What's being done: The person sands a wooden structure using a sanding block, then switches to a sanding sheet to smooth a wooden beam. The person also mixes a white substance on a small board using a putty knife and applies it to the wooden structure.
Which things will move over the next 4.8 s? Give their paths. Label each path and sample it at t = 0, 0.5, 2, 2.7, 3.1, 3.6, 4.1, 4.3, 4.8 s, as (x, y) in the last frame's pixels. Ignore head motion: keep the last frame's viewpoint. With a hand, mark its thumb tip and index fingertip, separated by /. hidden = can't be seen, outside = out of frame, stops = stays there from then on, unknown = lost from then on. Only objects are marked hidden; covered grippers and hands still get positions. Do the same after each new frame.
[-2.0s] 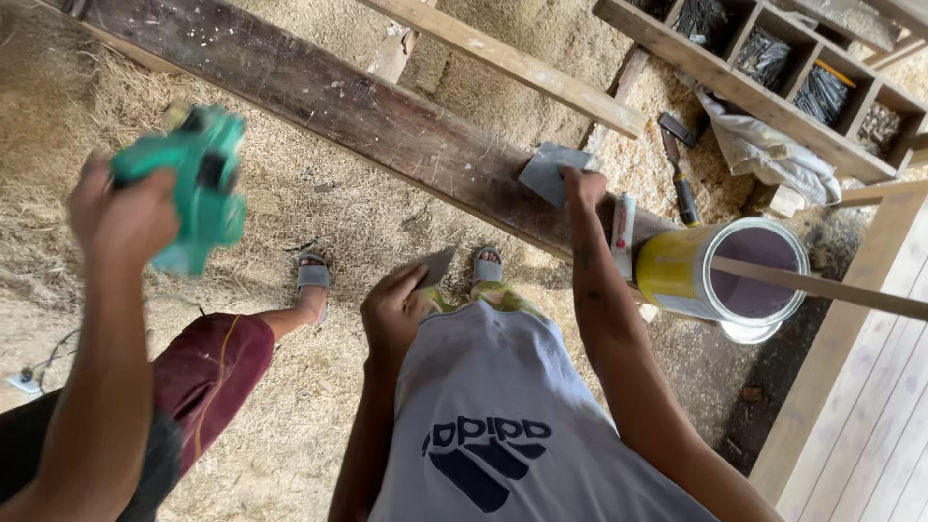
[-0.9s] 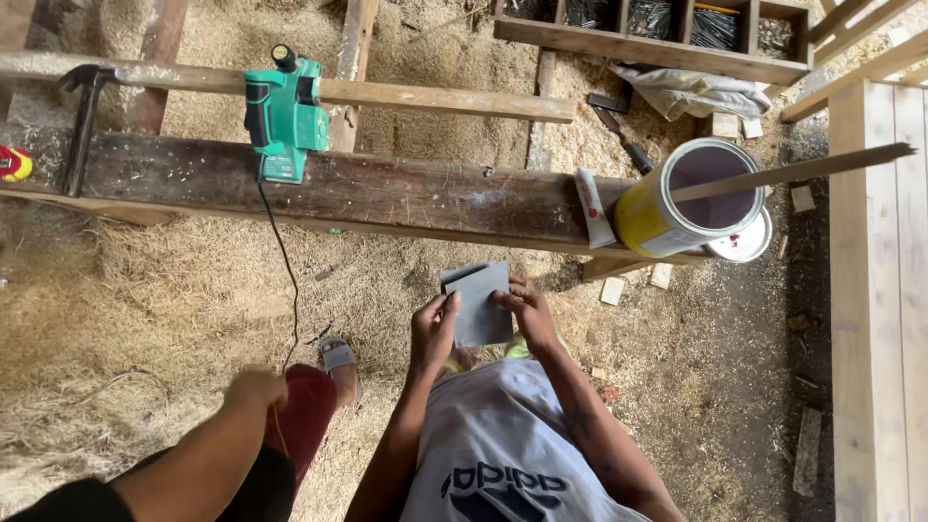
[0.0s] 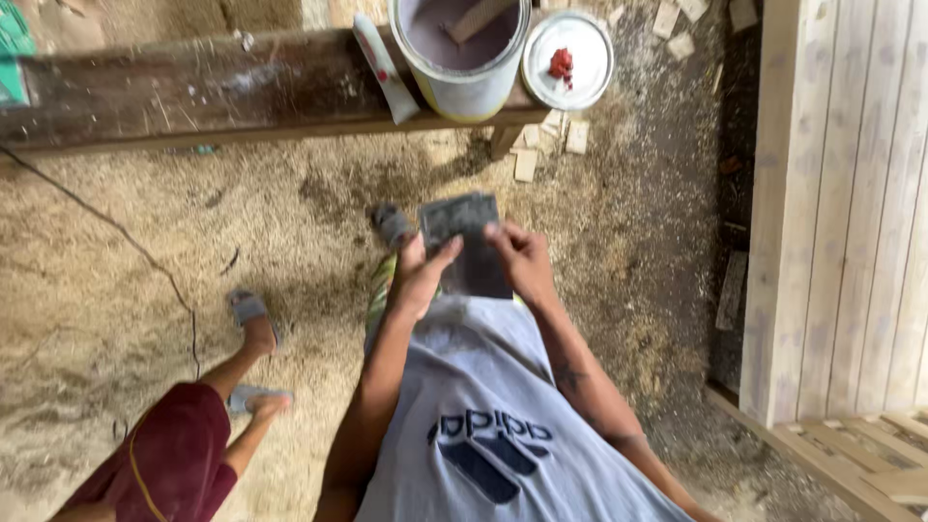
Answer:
large grey metal scraper plate: (465, 249) (492, 199) (415, 146) (375, 134) (350, 121) (346, 108) (340, 89) (350, 75) outside
small dark metal scraper plate: (450, 203) hidden (464, 89) (403, 87) (368, 68) (363, 52) (347, 26) (314, 14) outside
long wooden stirring stick: (481, 17) (481, 17) (481, 17) outside outside (612, 11) (665, 8) outside outside
left hand: (459, 244)/(456, 225) (481, 222)/(485, 219) (389, 136)/(400, 154) (338, 130)/(346, 169) (306, 129)/(327, 121) (311, 107)/(336, 128) (301, 92)/(322, 86) (312, 72)/(326, 64) outside/(376, 29)
right hand: (493, 230)/(488, 239) (535, 171)/(530, 193) (473, 88)/(480, 117) outside outside outside outside/(717, 4) outside outside

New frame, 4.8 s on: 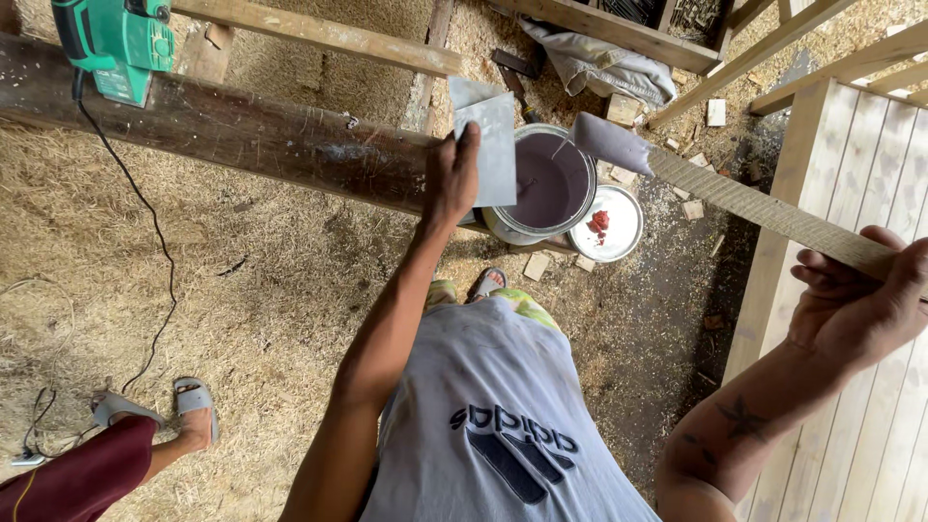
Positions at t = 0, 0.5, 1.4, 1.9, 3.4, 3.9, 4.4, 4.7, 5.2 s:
large grey metal scraper plate: (489, 151) (500, 149) (483, 146) (488, 144) (442, 154) (484, 136) (495, 145) stops
small dark metal scraper plate: (473, 93) (473, 103) (431, 120) (447, 110) (401, 112) (449, 83) (460, 113) (439, 109) (448, 103)
long wooden stirring stick: (761, 210) (668, 241) (573, 290) (689, 269) (701, 230) (763, 209) (665, 255) (606, 269) (703, 293)
left hand: (467, 130)/(468, 169) (461, 128)/(462, 130) (437, 131)/(462, 148) (447, 137)/(455, 134) (400, 147)/(397, 139) (451, 119)/(467, 149) (459, 128)/(461, 143) (448, 128)/(471, 153) (448, 127)/(475, 150)
right hand: (925, 263)/(861, 252) (714, 271)/(713, 245) (586, 342)/(571, 321) (751, 312)/(746, 303) (760, 226)/(740, 229) (912, 262)/(883, 264) (688, 267)/(691, 258) (634, 304)/(637, 295) (755, 342)/(754, 303)

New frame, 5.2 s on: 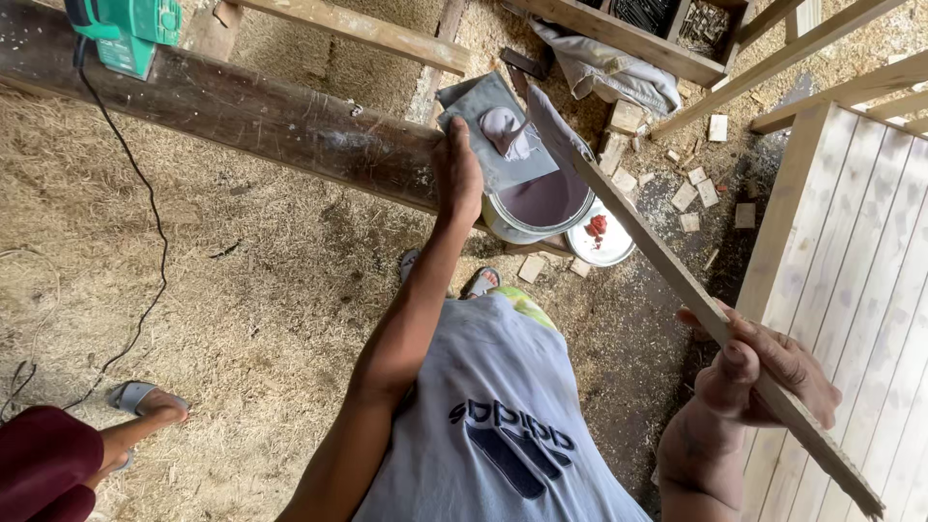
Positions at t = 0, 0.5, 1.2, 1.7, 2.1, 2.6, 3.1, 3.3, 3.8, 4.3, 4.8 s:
large grey metal scraper plate: (497, 133) (502, 131) (501, 145) (449, 179) (551, 291) (589, 324) (547, 305) (544, 304) (540, 301) stops
small dark metal scraper plate: (454, 94) (458, 88) (467, 101) (423, 126) (571, 232) (662, 279) (628, 256) (626, 257) (618, 256) (614, 262) (625, 261)
long wooden stirring stick: (696, 297) (709, 274) (733, 255) (590, 173) (601, 179) stops
left hand: (452, 119)/(478, 144) (456, 121)/(475, 129) (458, 127)/(460, 124) (408, 163)/(405, 156) (527, 250)/(552, 283) (581, 288)/(591, 302) (534, 277)/(543, 287) (531, 275)/(541, 284) (526, 272)/(536, 280) (527, 269)/(537, 281) (530, 267)/(539, 272)
right hand: (744, 347)/(745, 310) (789, 329)/(783, 320) (899, 350)/(886, 328) (587, 163)/(587, 171) (640, 253)/(589, 243) (663, 280)/(672, 270) (639, 262)/(641, 239) (635, 264)/(639, 240) (625, 262)/(631, 242) (624, 267)/(627, 245) (636, 265)/(637, 245)

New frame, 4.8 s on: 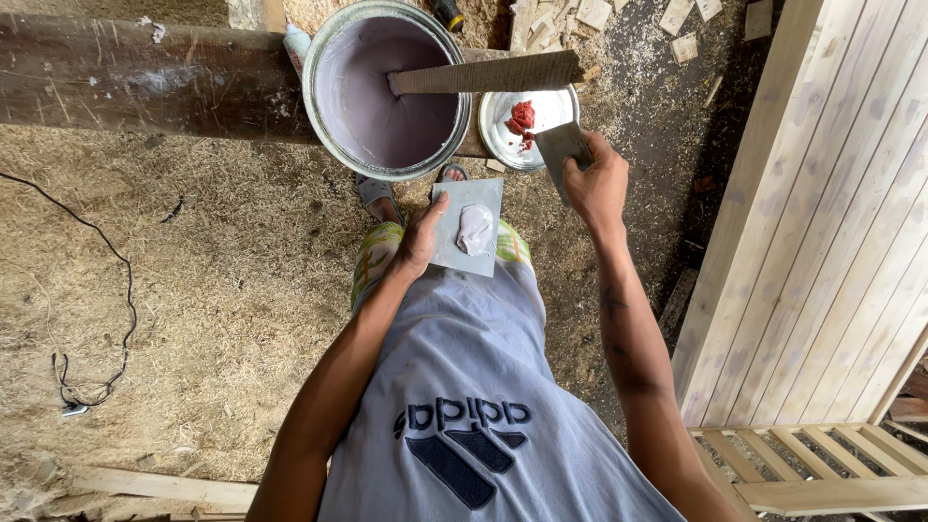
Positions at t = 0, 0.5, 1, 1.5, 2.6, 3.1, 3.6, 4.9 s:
large grey metal scraper plate: (465, 226) (465, 225) (465, 225) (464, 224) (474, 230) (452, 275) (480, 327) (655, 498)
small dark metal scraper plate: (563, 157) (555, 153) (558, 164) (557, 164) (539, 249) (485, 336) (490, 404) outside
left hand: (443, 196)/(463, 193) (442, 196)/(463, 204) (439, 197)/(455, 186) (440, 197)/(460, 200) (447, 198)/(457, 218) (426, 243)/(443, 264) (462, 296)/(459, 312) (669, 484)/(629, 485)
right hand: (576, 160)/(575, 132) (568, 160)/(571, 131) (567, 166)/(568, 141) (563, 161)/(566, 144) (538, 283)/(505, 254) (486, 346)/(465, 335) (498, 421)/(480, 410) outside

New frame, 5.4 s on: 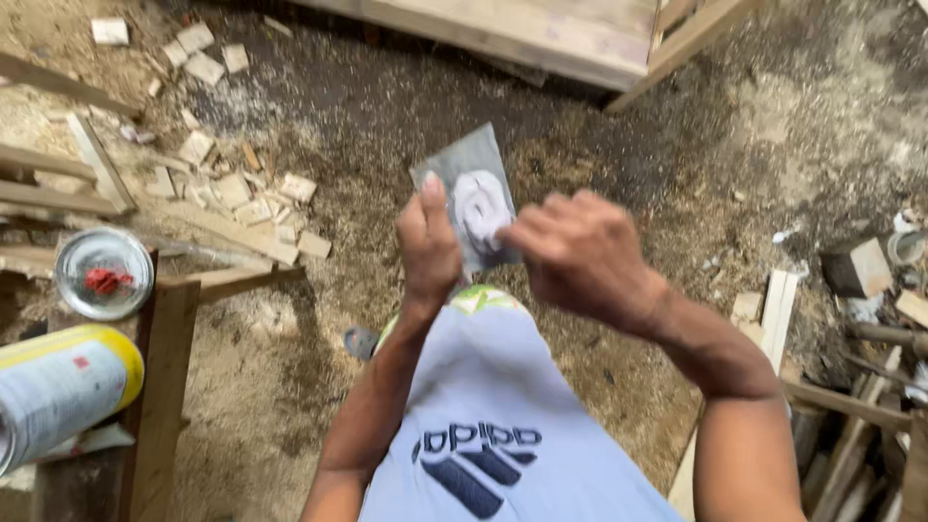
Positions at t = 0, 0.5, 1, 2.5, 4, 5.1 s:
large grey metal scraper plate: (467, 199) (551, 166) (632, 83) outside outside outside
small dark metal scraper plate: (508, 239) (599, 202) (674, 122) outside outside outside
left hand: (433, 184)/(467, 215) (523, 142)/(538, 172) (616, 49)/(629, 85) outside outside outside
right hand: (528, 208)/(518, 222) (613, 180)/(607, 191) (711, 97)/(689, 114) outside outside outside

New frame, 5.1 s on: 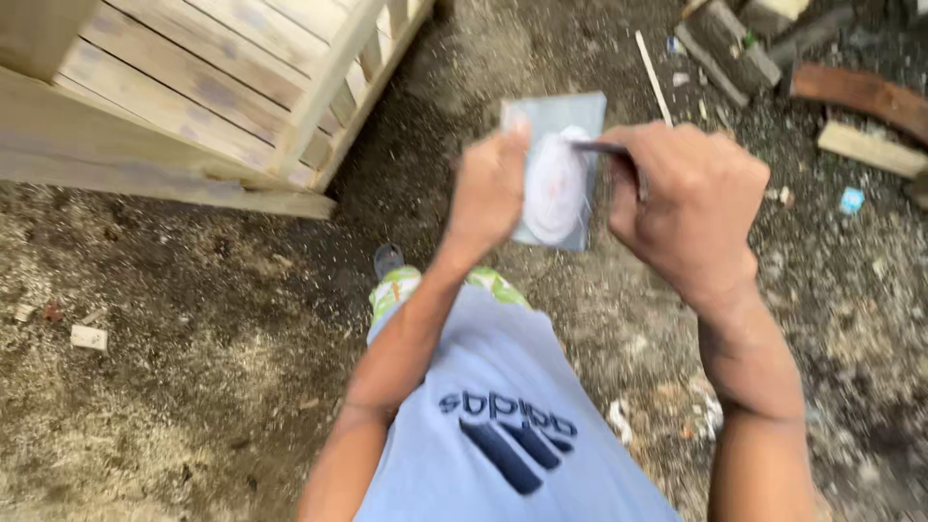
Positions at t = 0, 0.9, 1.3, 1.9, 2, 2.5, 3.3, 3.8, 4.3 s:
large grey metal scraper plate: (552, 171) (540, 176) (530, 171) (534, 194) (518, 176) (525, 197) (546, 208) (544, 225) (535, 215)
small dark metal scraper plate: (600, 148) (546, 172) (547, 218) (548, 188) (556, 213) (563, 235) (556, 229) (579, 227) (566, 219)
left hand: (517, 134)/(520, 165) (498, 118)/(510, 150) (502, 125)/(511, 156) (501, 139)/(510, 170) (495, 140)/(506, 171) (501, 155)/(517, 185) (519, 146)/(519, 180) (514, 161)/(525, 178) (509, 156)/(502, 194)
right hand: (604, 192)/(590, 182) (566, 188)/(545, 178) (571, 200)/(555, 197) (566, 212)/(549, 205) (564, 209)/(549, 209) (583, 217)/(559, 211) (570, 224)/(562, 218) (584, 233)/(566, 219) (573, 237)/(560, 233)

